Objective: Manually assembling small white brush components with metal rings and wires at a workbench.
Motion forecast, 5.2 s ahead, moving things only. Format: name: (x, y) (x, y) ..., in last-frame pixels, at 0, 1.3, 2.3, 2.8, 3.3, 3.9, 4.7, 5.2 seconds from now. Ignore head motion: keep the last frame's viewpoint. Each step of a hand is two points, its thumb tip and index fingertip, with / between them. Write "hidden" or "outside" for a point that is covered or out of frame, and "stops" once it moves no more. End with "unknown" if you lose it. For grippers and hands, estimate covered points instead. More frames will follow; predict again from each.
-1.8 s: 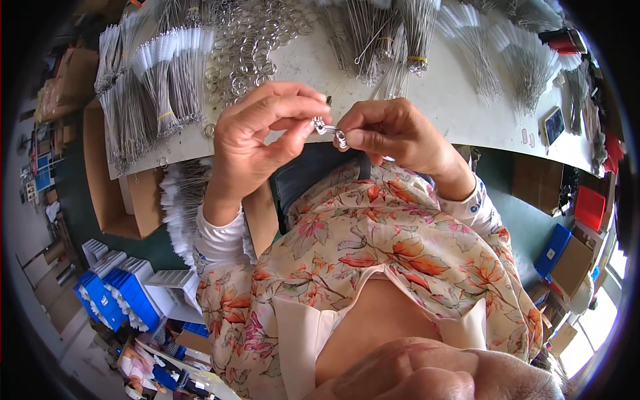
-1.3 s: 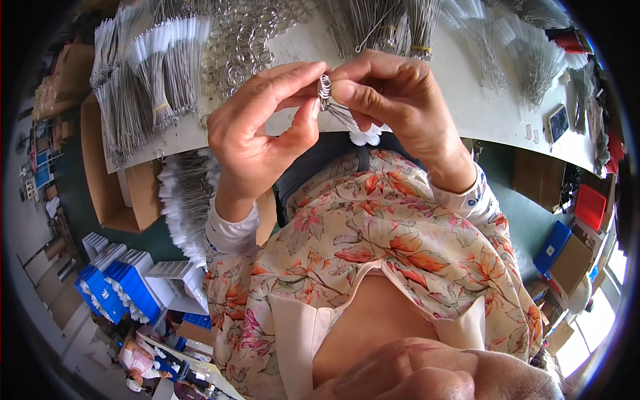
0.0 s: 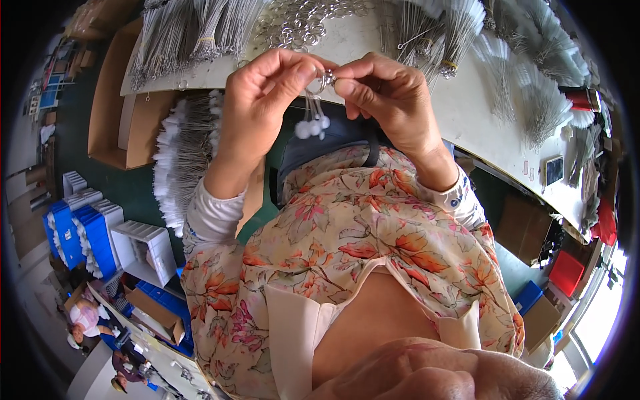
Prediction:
bunch of white wire brushes: hidden hidden hidden hidden hidden outside outside (410, 47)
left hand: (309, 66)/(320, 70) (274, 148)/(276, 134) outside outside outside outside outside (455, 32)/(460, 29)
right hand: (338, 89)/(331, 85) (337, 130)/(333, 124) outside outside outside (523, 12)/(524, 17) unknown

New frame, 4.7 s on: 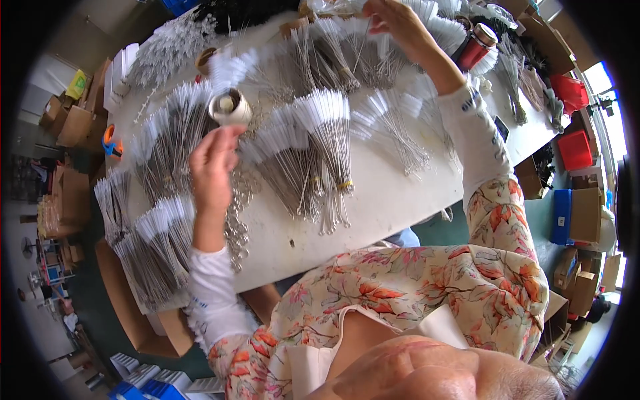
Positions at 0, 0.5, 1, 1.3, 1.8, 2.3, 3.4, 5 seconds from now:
bunch of white wire brushes: (224, 100) (301, 222) (467, 156) (358, 234) (444, 170) (297, 234) (285, 242) (321, 238)
metal ring: hidden hidden hidden hidden hidden (277, 235) (276, 261) hidden
left hand: (224, 129)/(237, 126) (325, 183)/(326, 178) (351, 234)/(350, 222) (345, 249)/(342, 244) (252, 199)/(249, 193) (262, 235)/(270, 227) (275, 266)/(265, 255) (181, 220)/(178, 222)
right hand: (369, 4)/(363, 14) (364, 166)/(345, 159) (415, 191)/(419, 192) (355, 238)/(356, 241) (382, 199)/(385, 197) (299, 247)/(299, 242) (290, 264)/(287, 265) (274, 156)/(278, 149)

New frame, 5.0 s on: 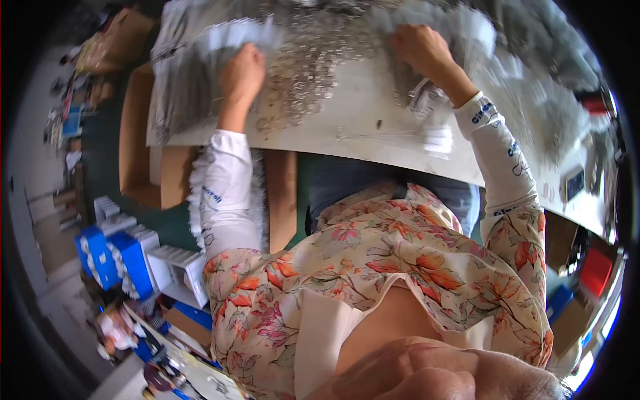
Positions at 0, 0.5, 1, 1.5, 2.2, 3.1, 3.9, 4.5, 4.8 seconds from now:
bunch of white wire brushes: (405, 137) (405, 137) (405, 137) (405, 137) (405, 137) (405, 137) (398, 133) (377, 171) (405, 183)
metal ring: hidden (350, 117) (350, 117) (350, 117) (350, 117) (350, 117) (335, 127) (373, 172) (391, 158)
bunch of thin wire brushes: hidden hidden hidden (538, 84) (576, 107) (536, 160) (518, 182) (389, 185) (405, 176)
left hand: (261, 53)/(254, 55) (195, 66)/(189, 68) (182, 74)/(181, 76) (175, 66)/(180, 61) (310, 54)/(325, 46) (439, 144)/(449, 133) (335, 132)/(326, 125) (362, 164)/(377, 158) (382, 158)/(392, 139)
right hand: (398, 42)/(402, 41) (529, 34)/(519, 37) (513, 82)/(512, 83) (543, 97)/(544, 96) unknown

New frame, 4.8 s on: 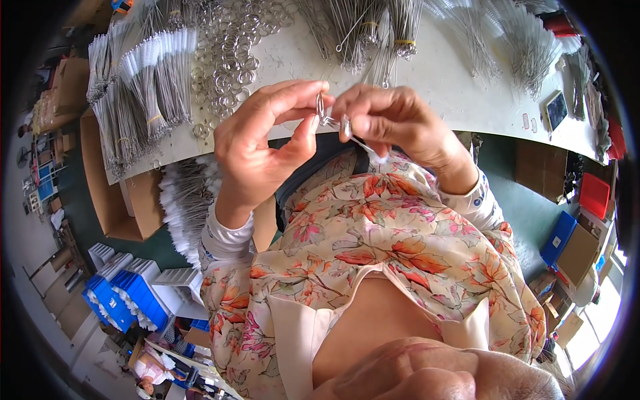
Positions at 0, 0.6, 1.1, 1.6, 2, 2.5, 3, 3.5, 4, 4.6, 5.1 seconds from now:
bunch of white wire brushes: (350, 136) (344, 125) (287, 133) (277, 142) (217, 218) (220, 192) hidden hidden hidden hidden hidden
metal ring: (320, 107) (312, 90) (290, 105) (277, 120) hidden hidden hidden hidden hidden hidden hidden
bunch of thin wire brushes: (348, 128) (320, 101) (309, 104) (293, 118) hidden hidden hidden hidden hidden hidden hidden
bunch of white wire brushes: hidden hidden hidden hidden hidden hidden hidden hidden (179, 13) outside outside
left hand: (316, 114)/(317, 86) (297, 91)/(308, 65) (287, 101)/(295, 98) (271, 108)/(275, 105) (219, 139)/(232, 134) (236, 186)/(237, 185) (269, 93)/(279, 83) (198, 4)/(192, 5) (187, 23)/(182, 25) outside outside
right hand: (350, 128)/(339, 134) (333, 107)/(326, 101) (319, 112)/(315, 107) (301, 122)/(299, 119) (299, 146)/(294, 140) (327, 152)/(323, 153) (346, 120)/(341, 121) outside outside outside outside

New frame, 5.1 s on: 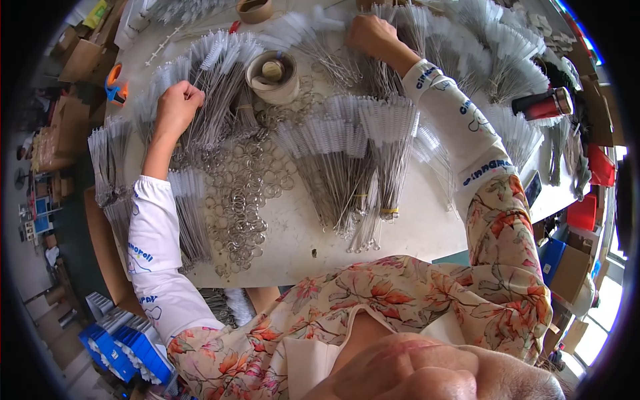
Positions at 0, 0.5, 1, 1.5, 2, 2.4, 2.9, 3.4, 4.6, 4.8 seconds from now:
bunch of white wire brushes: (182, 80) (162, 85) (136, 154) (159, 174) (268, 162) (340, 259) (494, 222) (370, 284) (382, 292) (410, 284)
metal ring: hidden hidden hidden hidden hidden hidden hidden hidden (329, 273) (333, 293)
left hand: (198, 92)/(195, 95) (172, 100)/(173, 104) (147, 181)/(158, 167) (168, 201)/(183, 194) (309, 201)/(318, 177) (390, 225)/(386, 221) (369, 258)/(372, 247) (364, 287)/(363, 287) (314, 274)/(322, 263) (329, 295)/(329, 279)
right hand: (351, 40)/(356, 32) (349, 41)/(359, 27) (461, 7)/(455, 11) (450, 42)/(461, 45) (505, 79)/(480, 80) (429, 207)/(405, 190) (438, 225)/(440, 223) (372, 281)/(372, 283) (336, 298)/(334, 295) (345, 297)/(338, 300)

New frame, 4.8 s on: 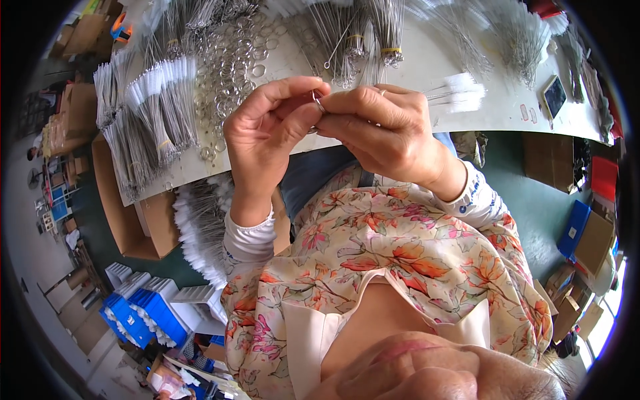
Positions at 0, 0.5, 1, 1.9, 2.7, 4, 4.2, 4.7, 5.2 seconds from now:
bunch of white wire brushes: (425, 99) (331, 92) (325, 112) (320, 119) (367, 122) (350, 114) stops
metal ring: (317, 102) (314, 96) (319, 111) (313, 107) (296, 137) (277, 133) stops
bunch of thin wire brushes: hidden hidden hidden hidden hidden outside (441, 1) (461, 5) (478, 11)
left hand: (311, 103)/(309, 81) (308, 106)/(304, 74) (308, 117)/(314, 86) (303, 114)/(307, 83) (183, 92)/(174, 97) (137, 128)/(135, 132) (136, 126)/(134, 129) (136, 132)/(136, 137) (120, 157)/(122, 153)
right hand: (341, 131)/(328, 121) (344, 96)/(334, 97) (335, 110)/(331, 106) (336, 115)/(329, 117) (311, 138)/(302, 132) (471, 4)/(469, 6) (443, 10)/(448, 12) outside (494, 31)/(492, 30)

